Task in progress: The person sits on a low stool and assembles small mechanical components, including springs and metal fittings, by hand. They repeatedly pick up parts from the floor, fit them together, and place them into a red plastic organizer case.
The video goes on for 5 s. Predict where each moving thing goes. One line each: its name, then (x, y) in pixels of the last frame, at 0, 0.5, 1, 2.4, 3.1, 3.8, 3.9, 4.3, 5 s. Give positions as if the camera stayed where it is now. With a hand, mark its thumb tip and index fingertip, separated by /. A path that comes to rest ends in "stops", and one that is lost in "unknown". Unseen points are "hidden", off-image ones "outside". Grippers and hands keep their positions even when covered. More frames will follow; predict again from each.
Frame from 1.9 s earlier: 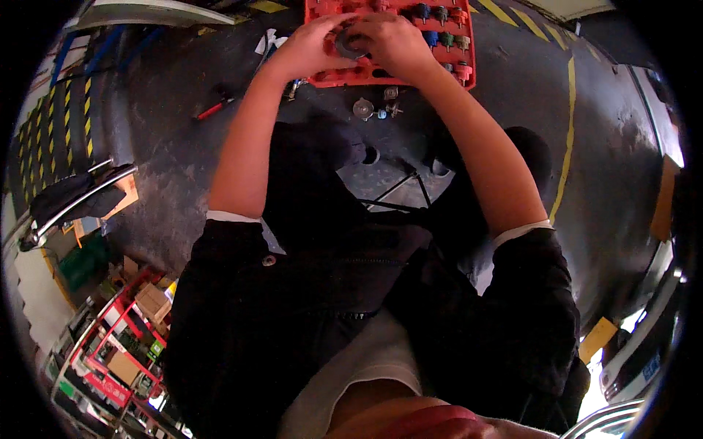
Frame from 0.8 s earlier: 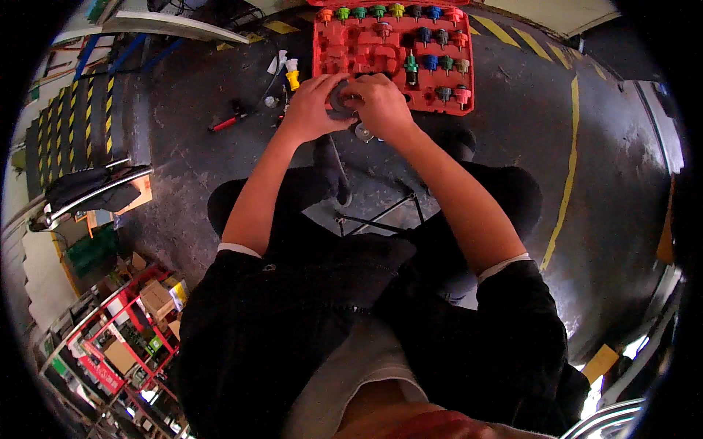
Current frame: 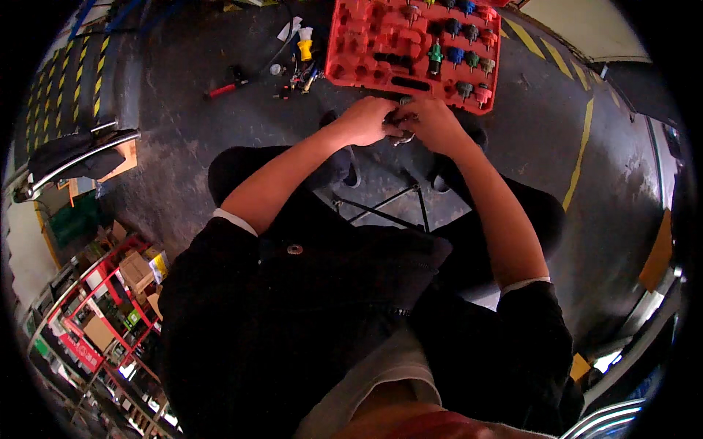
small round metal cap: (395, 119) (345, 54) (343, 49) (360, 72) stops
left hand: (401, 130)/(397, 115) (342, 58)/(337, 49) (339, 53)/(337, 47) (357, 75)/(354, 71) (360, 74)/(359, 69) (360, 74)/(358, 72) (358, 77)/(356, 73) (372, 96)/(366, 88) (373, 117)/(367, 116)
right hand: (403, 125)/(396, 118) (412, 112)/(413, 100) (399, 138)/(395, 123) (405, 150)/(404, 136) (407, 152)/(407, 140) (408, 153)/(409, 142) (408, 154)/(408, 142) stops

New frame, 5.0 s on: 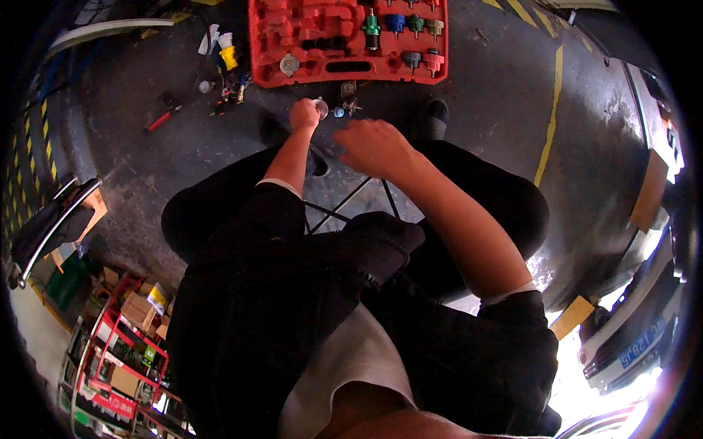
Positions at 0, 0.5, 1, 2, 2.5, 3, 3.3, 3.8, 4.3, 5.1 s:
large round metal cap: (319, 109) (319, 82) (295, 95) (302, 67) (301, 68) (296, 78) (308, 91) (244, 57) (246, 50) (267, 71)
left hand: (318, 109)/(312, 108) (307, 78)/(306, 73) (285, 71)/(293, 69) (285, 62)/(294, 47) (296, 70)/(296, 46) (271, 46)/(295, 43) (295, 81)/(308, 64) (238, 62)/(236, 54) (245, 51)/(239, 47) (266, 74)/(266, 72)
right hand: (347, 158)/(347, 144) (348, 132)/(347, 116) (326, 85)/(324, 54) (331, 71)/(331, 69) (329, 71)/(328, 71) (328, 83)/(331, 67) (331, 85)/(325, 67) (325, 86)/(320, 68) (315, 106)/(313, 94) (321, 120)/(317, 110)

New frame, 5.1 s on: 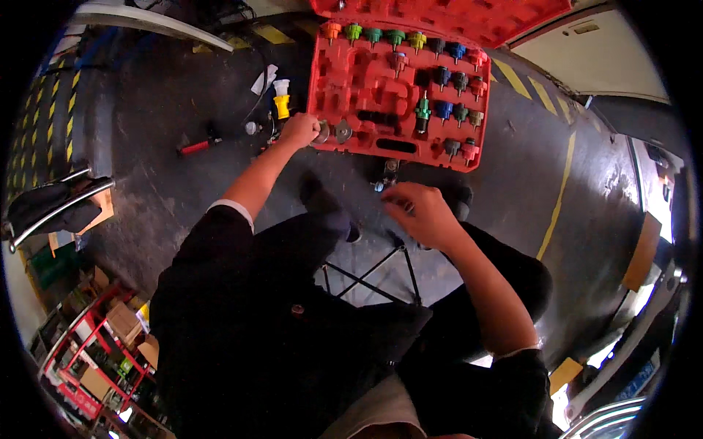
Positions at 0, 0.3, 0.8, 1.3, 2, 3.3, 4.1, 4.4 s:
left hand: (317, 133)/(317, 131) (314, 134)/(318, 134) (320, 131)/(318, 128) (321, 128)/(318, 126) (320, 125)/(317, 125) (276, 138)/(276, 128) (269, 144)/(269, 139) (266, 148)/(267, 146)

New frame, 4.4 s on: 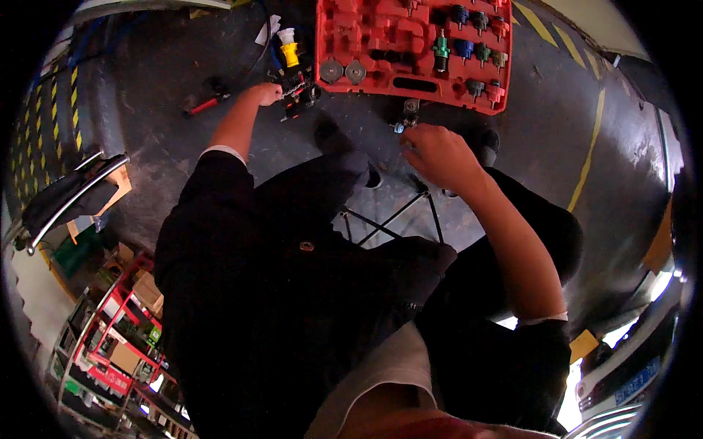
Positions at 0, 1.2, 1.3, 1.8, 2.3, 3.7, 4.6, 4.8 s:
metal radiator cap with spring: (413, 124) (413, 124) (413, 124) (413, 120) hidden (479, 75) (467, 79) (465, 80)
left hand: (280, 96)/(280, 95) (401, 109)/(399, 105) (407, 109)/(405, 104) (413, 125)/(407, 121) (417, 130)/(412, 122) (442, 52)/(451, 38) (450, 91)/(447, 40) (449, 90)/(450, 39)
right hand: (412, 155)/(411, 143) (421, 176)/(420, 165) (423, 179)/(422, 168) (439, 188)/(437, 177) (439, 179)/(441, 167) (470, 86)/(471, 56) (467, 83)/(479, 44) (464, 89)/(467, 48)

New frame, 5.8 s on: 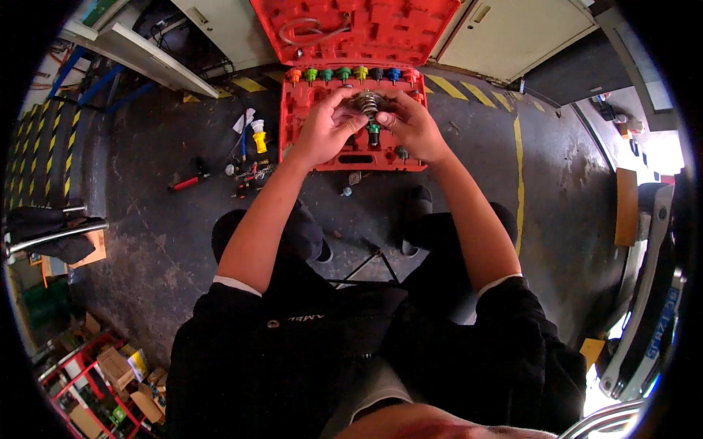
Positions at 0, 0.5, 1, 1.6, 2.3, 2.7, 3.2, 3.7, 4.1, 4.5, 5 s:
left hand: (365, 118)/(362, 96) (365, 120)/(360, 98) (368, 119)/(360, 101) (366, 120)/(359, 106) (368, 124)/(359, 109) (371, 120)/(365, 97) (371, 120)/(364, 95) (367, 126)/(372, 107) (372, 123)/(364, 88) (369, 124)/(362, 107) (362, 113)/(360, 97)
right hand: (374, 117)/(373, 94) (373, 120)/(373, 98) (372, 120)/(377, 103) (373, 121)/(376, 108) (373, 123)/(376, 110) (376, 120)/(378, 99) (376, 115)/(373, 94) (374, 118)/(375, 90) (374, 120)/(377, 89) (367, 123)/(369, 92) (374, 124)/(373, 98)

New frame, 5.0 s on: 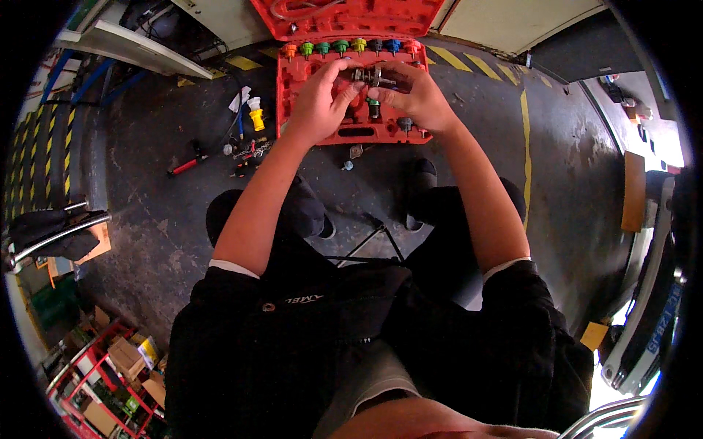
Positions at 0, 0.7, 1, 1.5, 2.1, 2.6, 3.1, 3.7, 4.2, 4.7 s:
metal radiator cap with spring: (371, 77) (363, 87) (361, 88) (366, 76) (369, 84) stops
left hand: (357, 83)/(355, 67) (348, 78)/(345, 78) (347, 79)/(344, 78) (355, 85)/(350, 70) (353, 88)/(358, 71) (353, 82)/(350, 70) (358, 89)/(356, 71) (355, 83)/(350, 67) (358, 90)/(357, 73) (356, 86)/(349, 71)
right hand: (370, 94)/(370, 67) (361, 107)/(356, 73) (362, 105)/(357, 70) (368, 82)/(363, 73) (381, 69)/(359, 87) (363, 102)/(368, 60) (375, 72)/(360, 85) (372, 98)/(372, 57) (371, 84)/(368, 78) (364, 102)/(369, 58)

